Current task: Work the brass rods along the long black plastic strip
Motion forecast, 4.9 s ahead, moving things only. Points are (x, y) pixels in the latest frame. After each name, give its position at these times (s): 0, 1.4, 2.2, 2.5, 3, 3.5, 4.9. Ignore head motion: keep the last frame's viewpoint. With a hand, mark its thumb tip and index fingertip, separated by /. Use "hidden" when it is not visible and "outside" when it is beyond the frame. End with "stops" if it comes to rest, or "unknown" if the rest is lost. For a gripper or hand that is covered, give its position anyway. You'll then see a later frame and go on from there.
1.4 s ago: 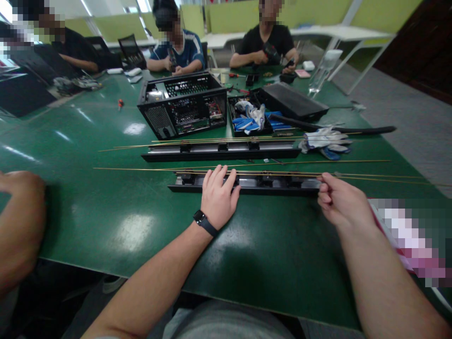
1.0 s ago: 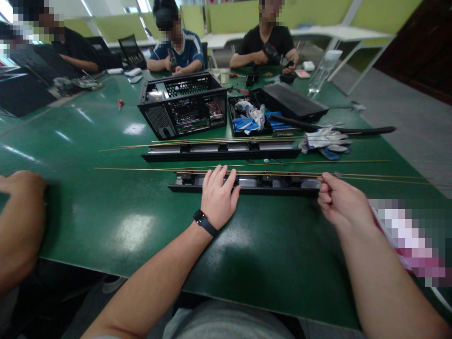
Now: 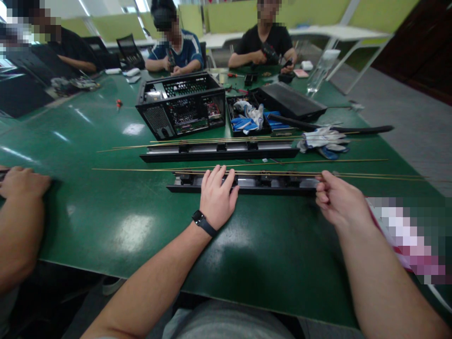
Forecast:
thin brass rod: (301, 174) (299, 175) (297, 174) (296, 174) (296, 174) (290, 174) (251, 172)
right hand: (316, 168)/(321, 176) (309, 170)/(317, 176) (312, 171)/(319, 175) (313, 172)/(317, 175) (319, 170)/(323, 177) (313, 165)/(318, 175) (303, 167)/(307, 177)

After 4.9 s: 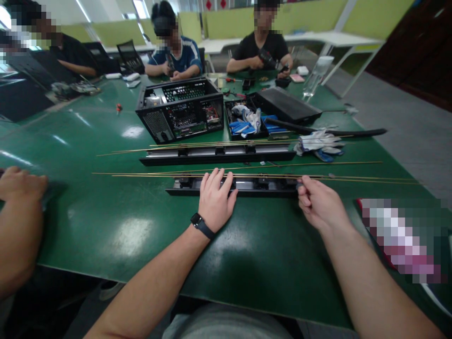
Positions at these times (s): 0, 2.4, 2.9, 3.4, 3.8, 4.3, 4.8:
thin brass rod: (249, 175) (225, 175) stops
thin brass rod: (251, 174) hidden hidden (240, 179) (240, 179) (238, 177) (223, 175)

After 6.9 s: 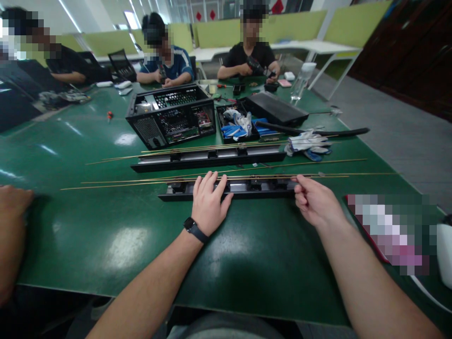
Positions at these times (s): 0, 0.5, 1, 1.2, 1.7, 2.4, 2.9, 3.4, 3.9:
thin brass rod: (234, 179) (238, 178) (239, 178) (241, 178) (240, 178) (242, 179) stops
right hand: (291, 171)/(296, 178) (303, 173)/(304, 177) (294, 172)/(299, 178) (297, 170)/(303, 177) (291, 169)/(296, 179) (312, 168)/(314, 177) (291, 169)/(296, 178) (294, 172)/(296, 178) (295, 173)/(298, 178)

